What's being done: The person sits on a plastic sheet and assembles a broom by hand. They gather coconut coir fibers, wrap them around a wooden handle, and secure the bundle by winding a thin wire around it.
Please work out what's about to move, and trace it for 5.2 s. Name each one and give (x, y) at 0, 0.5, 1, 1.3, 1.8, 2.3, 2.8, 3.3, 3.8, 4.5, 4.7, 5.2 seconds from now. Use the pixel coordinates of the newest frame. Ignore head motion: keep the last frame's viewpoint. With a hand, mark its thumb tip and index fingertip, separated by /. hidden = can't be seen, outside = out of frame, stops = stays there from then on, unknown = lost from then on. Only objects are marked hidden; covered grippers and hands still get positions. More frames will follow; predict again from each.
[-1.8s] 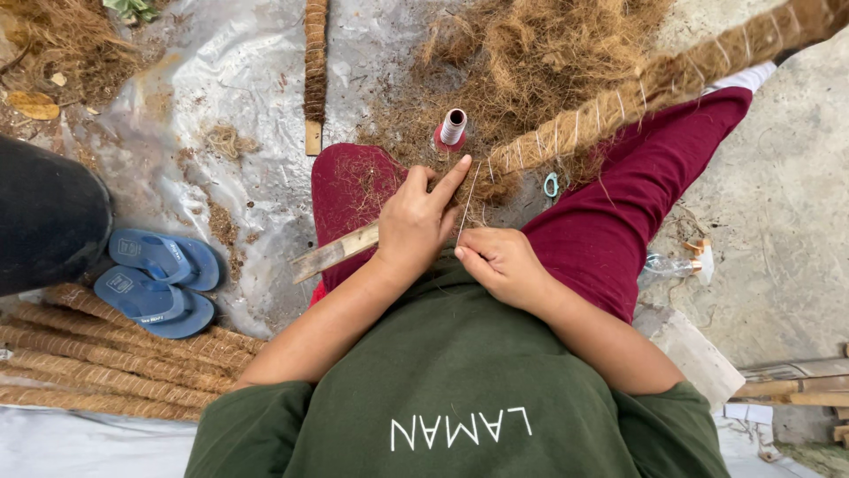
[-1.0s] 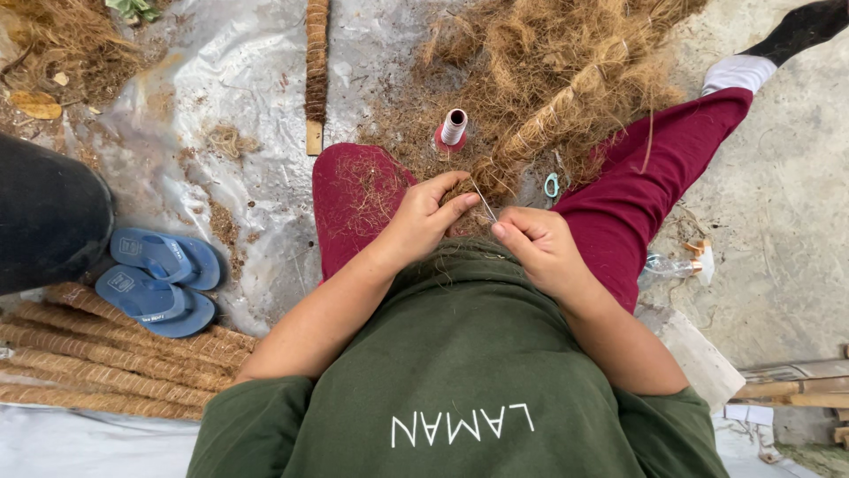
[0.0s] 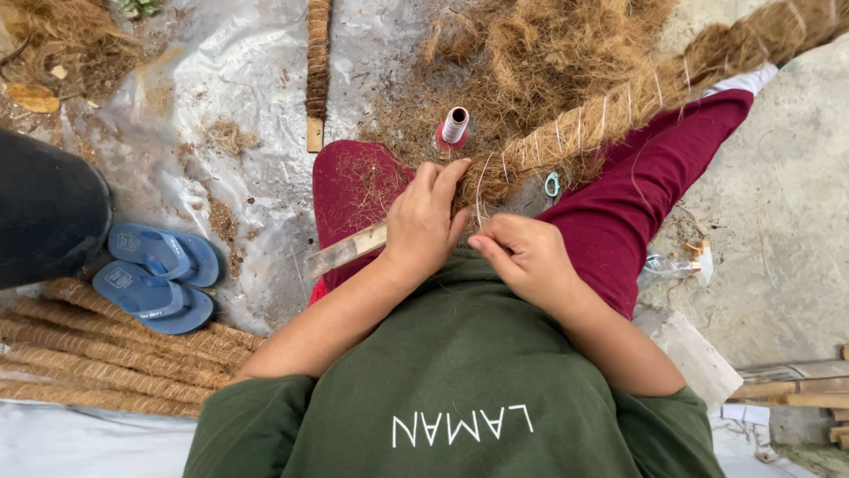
coir-wrapped wooden stick: (590, 123) (630, 130) (610, 138) (606, 126) (599, 123) (607, 128) (607, 126) (594, 117) (599, 138) (617, 168) (616, 167) (599, 131)
thin white wire: (479, 210) (525, 162) (523, 178) (516, 163) (514, 161) (512, 164) (507, 156) (502, 169) hidden hidden hidden (476, 168)
left hand: (468, 212)/(464, 160) (465, 210)/(469, 164) (466, 214)/(469, 163) (466, 212)/(466, 160) (470, 210)/(466, 157) (468, 211)/(475, 151) (469, 207)/(475, 158) (469, 210)/(470, 150) (490, 220)/(480, 163) (486, 227)/(472, 206) (485, 222)/(470, 206) (477, 206)/(466, 202)
right hand: (474, 241)/(485, 244) (555, 164)/(547, 154) (535, 209)/(524, 199) (529, 191)/(532, 176) (498, 194)/(489, 172) (488, 193)/(491, 181) (488, 191)/(489, 150) (482, 200)/(475, 158) (500, 198)/(496, 186) (497, 207)/(500, 205) (495, 209)/(497, 205) (484, 174)/(474, 168)

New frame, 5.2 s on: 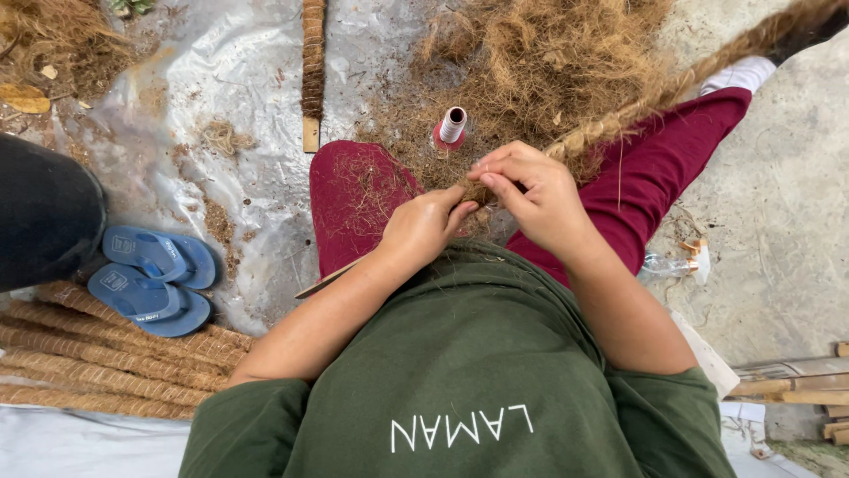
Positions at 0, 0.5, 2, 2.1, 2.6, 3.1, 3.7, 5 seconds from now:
coir-wrapped wooden stick: (597, 131) (616, 147) (554, 102) (554, 106) (543, 103) (560, 106) (549, 98) (553, 91)
thin white wire: (474, 170) (466, 158) (493, 207) (494, 204) (489, 200) (488, 195) (482, 182) (480, 199)
left hand: (475, 206)/(464, 202) (483, 217)/(467, 212) (466, 191)/(458, 179) (464, 194)/(457, 184) (453, 184)/(467, 197) (466, 179)/(481, 213) (486, 217)/(472, 172) (467, 193)/(474, 216)
right hand: (482, 176)/(472, 170) (468, 150)/(473, 151) (525, 240)/(524, 252) (533, 233)/(526, 246) (518, 217)/(534, 242) (488, 186)/(473, 170) (480, 178)/(488, 191) (487, 200)/(479, 172)

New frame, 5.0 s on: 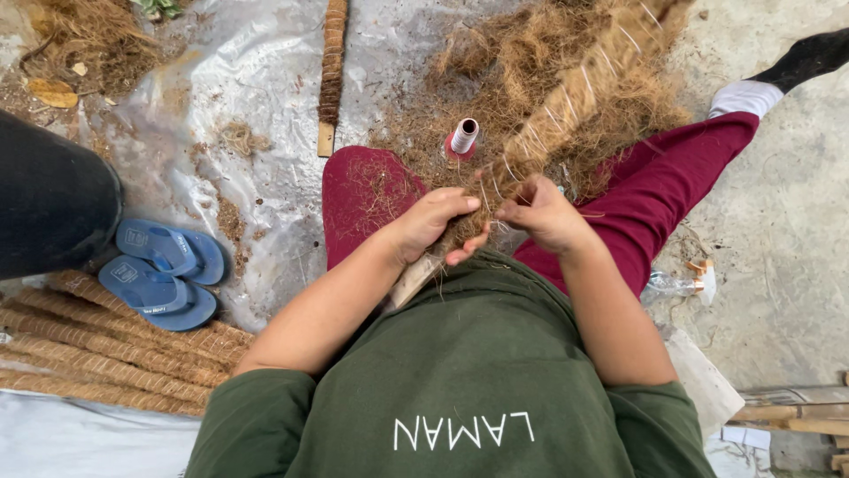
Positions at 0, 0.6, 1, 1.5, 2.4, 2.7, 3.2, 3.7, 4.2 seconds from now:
coir-wrapped wooden stick: (564, 106) (598, 135) (587, 124) (589, 124) (582, 123) (581, 123) (587, 131) (574, 124) (546, 111)
thin white wire: (488, 208) (498, 203) (497, 208) (503, 202) (504, 193) (509, 196) (520, 194) (512, 206) (497, 208)
left hand: (476, 202)/(482, 225) (485, 210)/(496, 201) (489, 213)/(485, 195) (485, 213)/(474, 191) (483, 212)/(473, 191) (482, 213)/(472, 193) (487, 217)/(475, 193) (481, 211)/(471, 188) (469, 202)/(455, 179)
right hand: (496, 210)/(488, 182) (510, 205)/(538, 224) (509, 217)/(530, 211) (525, 210)/(526, 197) (516, 206)/(533, 193) (553, 207)/(562, 191) (538, 210)/(578, 193) (538, 224)/(540, 222) (543, 226)/(533, 236)

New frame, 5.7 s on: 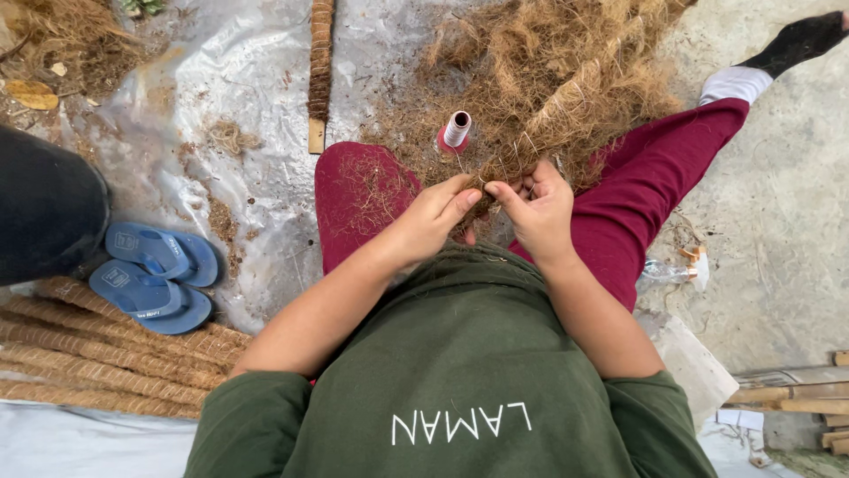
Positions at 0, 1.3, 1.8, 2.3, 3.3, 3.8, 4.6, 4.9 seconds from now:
coir-wrapped wooden stick: (560, 106) (592, 123) (576, 116) (557, 106) (555, 104) (550, 105) (585, 119) (581, 113)
thin white wire: (483, 186) (489, 199) (488, 196) (486, 198) (481, 191) (483, 196) (493, 200) (482, 178)
left hand: (477, 193)/(482, 181) (486, 201)/(487, 219) (483, 205)/(479, 192) (475, 192)/(477, 183) (479, 203)/(485, 190) (477, 193)/(483, 190) (494, 214)/(495, 211) (488, 215)/(487, 212)
right hand: (492, 184)/(506, 171) (500, 206)/(506, 172) (498, 208)/(528, 205) (496, 225)/(496, 238) (489, 197)/(510, 177) (494, 212)/(502, 198) (502, 205)/(515, 163) (504, 191)/(511, 167)

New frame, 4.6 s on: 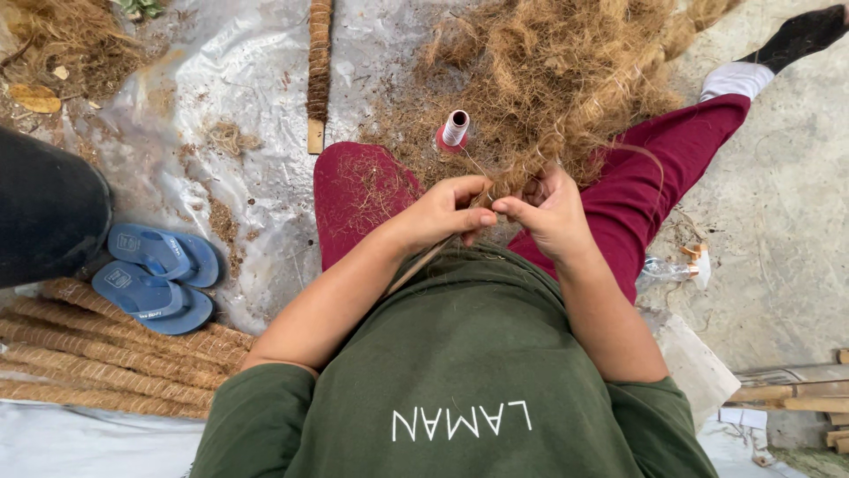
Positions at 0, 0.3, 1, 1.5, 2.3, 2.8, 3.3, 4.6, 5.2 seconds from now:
coir-wrapped wooden stick: (584, 117) (579, 111) (484, 86) (522, 104) (533, 83) (539, 50) (515, 16) (445, 55) (293, 42)
thin white wire: (492, 199) (482, 176) (458, 188) (462, 198) (465, 154) (497, 107) (512, 109) (454, 138) (425, 55)
left hand: (493, 213)/(495, 210) (487, 214)/(486, 211) (438, 176)/(460, 187) (452, 195)/(471, 204) (454, 145)/(477, 155) (502, 122)/(498, 106) (496, 91)/(504, 95) (427, 158)/(455, 98) (324, 114)/(326, 45)
right hand: (501, 204)/(514, 161) (503, 190)/(510, 165) (485, 228)/(488, 209) (537, 215)/(520, 232) (474, 167)/(481, 163) (472, 157)/(475, 133) (509, 137)/(508, 128) (475, 135)/(482, 140) outside/(520, 4)

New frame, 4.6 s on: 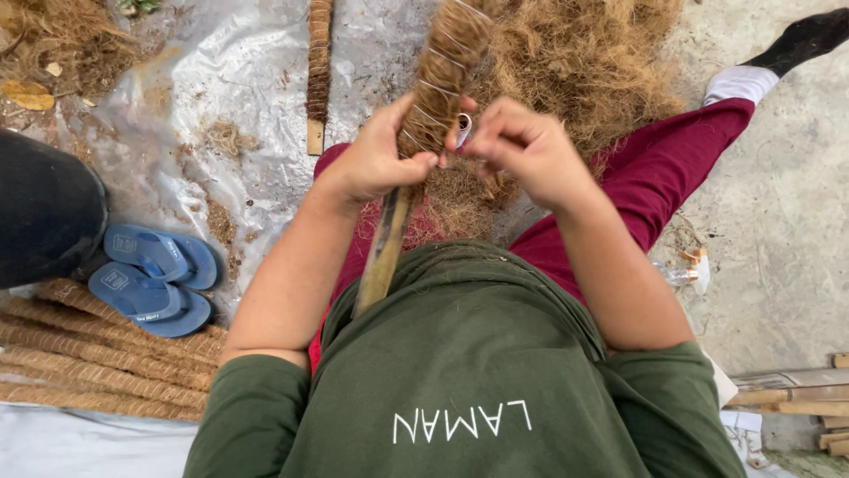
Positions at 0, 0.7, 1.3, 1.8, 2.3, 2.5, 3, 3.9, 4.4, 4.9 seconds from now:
coir-wrapped wooden stick: (448, 60) (293, 44) (310, 55) (328, 66) (349, 64) (345, 60) (363, 60) (387, 63) (399, 61) (398, 64)
thin white wire: (458, 149) (427, 57) (484, 107) stops
small clump of coir fiber: hidden hidden hidden (521, 194) (601, 164) (601, 159) (527, 181) (478, 163) (449, 164) (452, 184)
left hand: (429, 164)/(458, 103) (324, 118)/(327, 47) (352, 136)/(346, 75) (365, 142)/(359, 82) (380, 142)/(378, 77) (378, 140)/(378, 76) (393, 136)/(392, 67) (410, 135)/(414, 64) (419, 137)/(425, 65) (418, 136)/(423, 63)
right hand: (478, 141)/(485, 146) outside/(523, 5) (505, 172)/(503, 167) (537, 202)/(517, 194) (596, 186)/(596, 155) (582, 196)/(595, 143) (526, 195)/(525, 173) (471, 182)/(482, 154) (441, 177)/(440, 144) (470, 187)/(439, 180)

